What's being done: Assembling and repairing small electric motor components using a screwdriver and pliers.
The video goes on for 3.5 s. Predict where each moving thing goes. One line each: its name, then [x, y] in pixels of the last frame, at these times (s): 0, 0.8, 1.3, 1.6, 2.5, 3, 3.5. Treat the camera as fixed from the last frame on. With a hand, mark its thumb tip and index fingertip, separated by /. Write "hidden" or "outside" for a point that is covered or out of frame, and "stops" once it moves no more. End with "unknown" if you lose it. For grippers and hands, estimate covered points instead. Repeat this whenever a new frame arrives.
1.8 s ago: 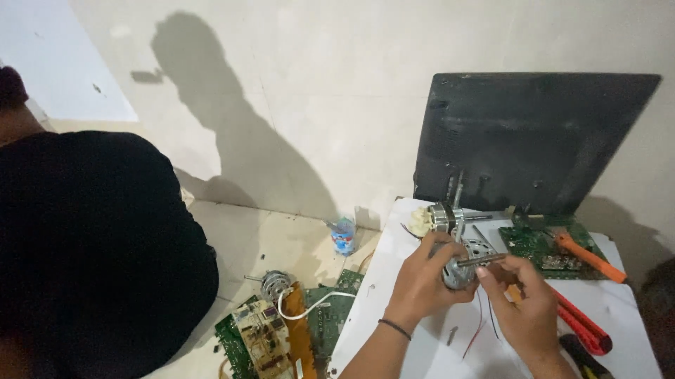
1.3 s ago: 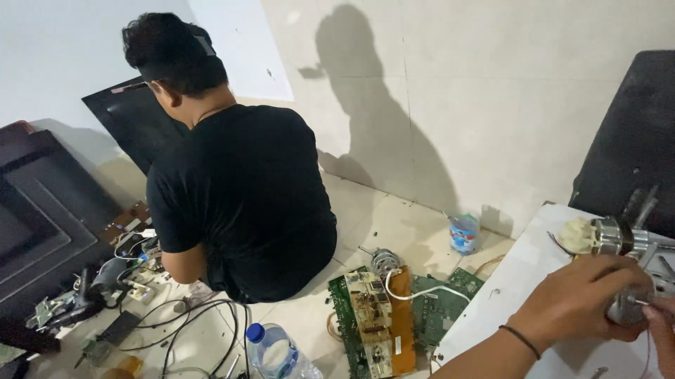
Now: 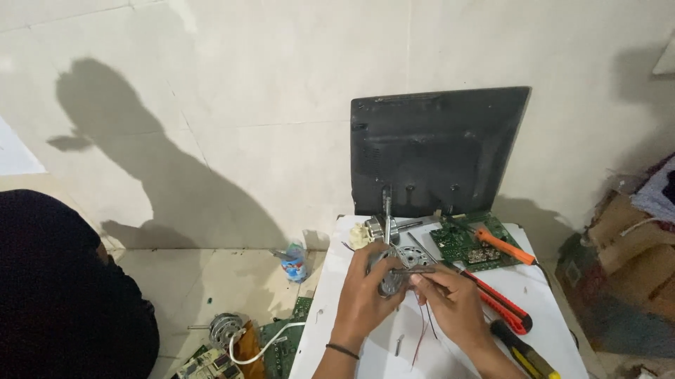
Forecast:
silver motor end cover: [391, 278] [391, 278] [390, 279] [390, 280] [392, 281] [400, 286] [430, 269]
motor rotor with steel shaft: [397, 273] [396, 275] [395, 274] [394, 273] [394, 275] [404, 279] [411, 276]
left hand: [405, 288]/[400, 265] [402, 300]/[400, 267] [410, 289]/[399, 267] [408, 291]/[399, 265] [412, 294]/[397, 272] [418, 303]/[399, 263] [420, 296]/[400, 259]
right hand: [417, 282]/[410, 278] [419, 285]/[407, 285] [415, 281]/[414, 272] [412, 283]/[415, 271] [414, 284]/[414, 270] [417, 276]/[407, 271] [452, 254]/[437, 254]

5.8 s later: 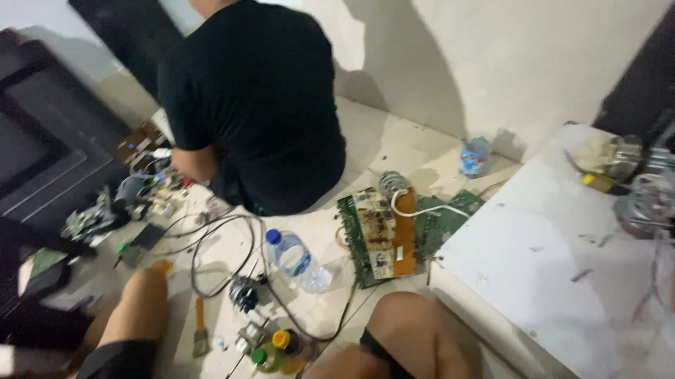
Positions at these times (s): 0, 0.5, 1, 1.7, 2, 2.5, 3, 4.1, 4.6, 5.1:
silver motor end cover: [652, 202] [634, 219] outside [645, 254] [635, 255] [641, 260] hidden outside [635, 187] [627, 179]
motor rotor with steel shaft: [635, 214] [610, 231] [644, 250] [627, 255] [607, 257] [607, 262] hidden outside [651, 181] [644, 170]
red-handled long-nose pliers: hidden hidden hidden [640, 178] outside outside outside outside outside [666, 228]
right hand: outside [659, 237]/[664, 224] [655, 249]/outside [607, 256]/[660, 225] [597, 258]/outside [602, 254]/outside outside outside outside [673, 243]/[650, 235]

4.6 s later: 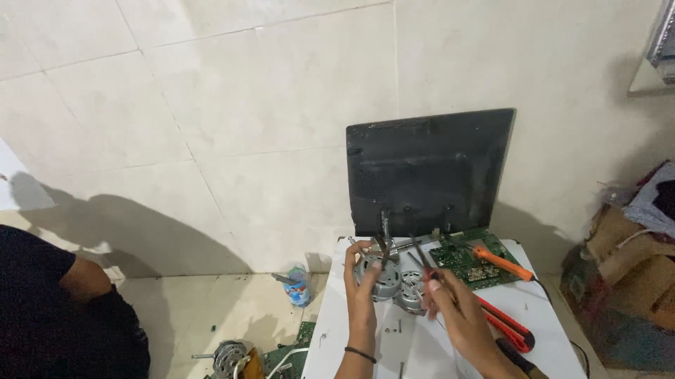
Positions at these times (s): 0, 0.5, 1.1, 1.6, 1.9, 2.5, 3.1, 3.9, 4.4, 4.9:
red-handled long-nose pliers: [430, 276] [410, 291] [405, 299] [409, 294] [409, 294] [415, 292] [420, 295] [411, 296] [421, 298] [414, 302]
left hand: [378, 272]/[372, 244] [372, 266]/[363, 243] [381, 269]/[363, 243] [381, 269]/[365, 242] [378, 271]/[365, 244] [377, 273]/[375, 250] [377, 277]/[380, 256] [391, 276]/[384, 260] [387, 278]/[385, 266] [382, 274]/[381, 263]
right hand: [436, 284]/[421, 285] [417, 301]/[408, 298] [418, 301]/[399, 312] [417, 302]/[406, 315] [418, 301]/[407, 313] [424, 300]/[415, 313] [429, 302]/[421, 318] [421, 298]/[408, 315] [426, 301]/[413, 318] [427, 301]/[408, 317]

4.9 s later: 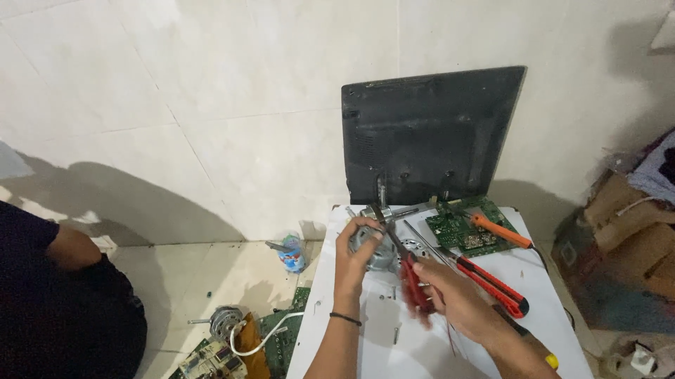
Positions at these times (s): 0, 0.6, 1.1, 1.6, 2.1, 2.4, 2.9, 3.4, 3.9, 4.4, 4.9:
silver motor end cover: [373, 248] [364, 251] [365, 256] [364, 259] [365, 259] [374, 258] [398, 266] [405, 260] [409, 251] [417, 242] [422, 235]
motor rotor with steel shaft: [379, 240] [366, 238] [368, 242] [368, 244] [370, 246] [384, 244] [405, 259] [410, 257] [411, 249] [403, 253] [401, 247]
red-handled long-nose pliers: [408, 265] [413, 272] [416, 271] [415, 273] [429, 259] [451, 242] [442, 242] [434, 258] [445, 252] [462, 250] [460, 250]
left hand: [376, 239]/[375, 228] [359, 237]/[365, 223] [361, 240]/[370, 225] [362, 244]/[371, 227] [361, 243]/[369, 226] [376, 244]/[381, 231] [404, 249]/[404, 243] [400, 241]/[402, 215] [378, 231]/[385, 204] [413, 261]/[388, 206] [420, 257]/[394, 230]
right hand: [421, 264]/[401, 280] [426, 270]/[406, 285] [426, 271]/[410, 286] [426, 272]/[409, 286] [438, 255]/[420, 276] [434, 255]/[418, 260] [429, 256]/[423, 246] [398, 287]/[419, 252] [408, 276]/[424, 247] [435, 259]/[440, 247] [444, 249]/[441, 248]

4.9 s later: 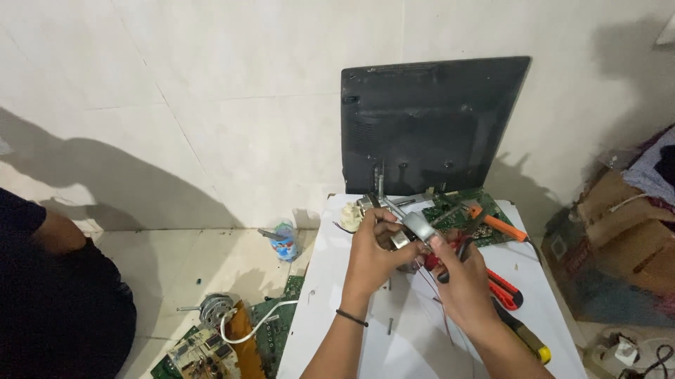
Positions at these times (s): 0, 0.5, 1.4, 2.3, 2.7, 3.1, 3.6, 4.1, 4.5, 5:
silver motor end cover: [421, 228] [427, 226] [420, 226] [423, 228] [420, 230] [424, 230] [429, 232] [435, 231] [434, 226] [503, 211]
motor rotor with steel shaft: [400, 240] [404, 242] [400, 241] [406, 248] [398, 244] [404, 247] [405, 246] [409, 248] [404, 249] [399, 261]
red-handled long-nose pliers: [459, 244] [458, 243] [456, 238] [458, 237] [466, 234] [460, 234] [457, 234] [459, 239] [461, 244] [529, 236]
left hand: [418, 250]/[393, 222] [423, 251]/[410, 220] [420, 246]/[406, 226] [424, 258]/[410, 234] [416, 254]/[409, 237] [422, 264]/[412, 232] [424, 263]/[412, 229] [426, 265]/[418, 232] [423, 258]/[421, 241] [411, 262]/[418, 254]
right hand: [443, 243]/[439, 241] [443, 242]/[442, 241] [437, 241]/[435, 240] [440, 244]/[439, 235] [439, 243]/[444, 233] [438, 246]/[439, 239] [429, 254]/[434, 229] [435, 251]/[447, 231] [442, 246]/[459, 233] [500, 227]/[520, 231]

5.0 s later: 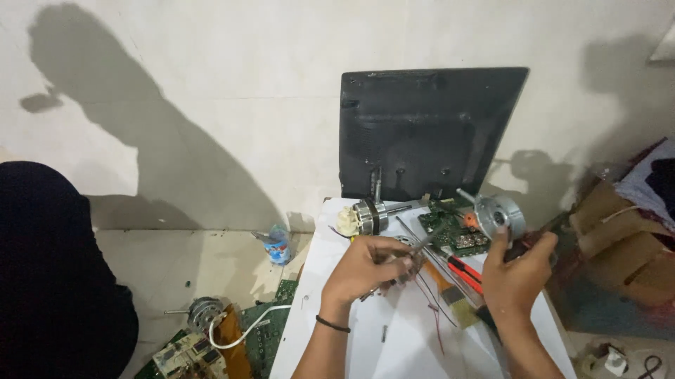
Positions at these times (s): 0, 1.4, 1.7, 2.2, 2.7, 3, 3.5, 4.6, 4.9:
silver motor end cover: [499, 217] [412, 245] [412, 246] [414, 248] [412, 247] [411, 247] [410, 243] [407, 243] [404, 245]
motor rotor with steel shaft: [395, 265] [376, 245] [377, 245] [381, 247] [379, 243] [378, 243] [375, 242] [381, 248] [380, 247]
red-handled long-nose pliers: [525, 242] [460, 248] [456, 254] [434, 257] [439, 255] [436, 256] [444, 255] [441, 258] [436, 258]
left hand: [407, 267]/[414, 259] [397, 237]/[393, 255] [397, 233]/[392, 249] [403, 235]/[392, 260] [400, 233]/[396, 247] [398, 232]/[395, 245] [396, 230]/[393, 237] [410, 265]/[407, 246] [414, 254]/[403, 248]
right hand: [496, 233]/[516, 237] [424, 254]/[440, 234] [421, 259]/[444, 234] [413, 266]/[425, 240] [414, 264]/[432, 237] [415, 263]/[428, 235] [423, 262]/[435, 242] [420, 261]/[430, 247] [418, 261]/[429, 250]

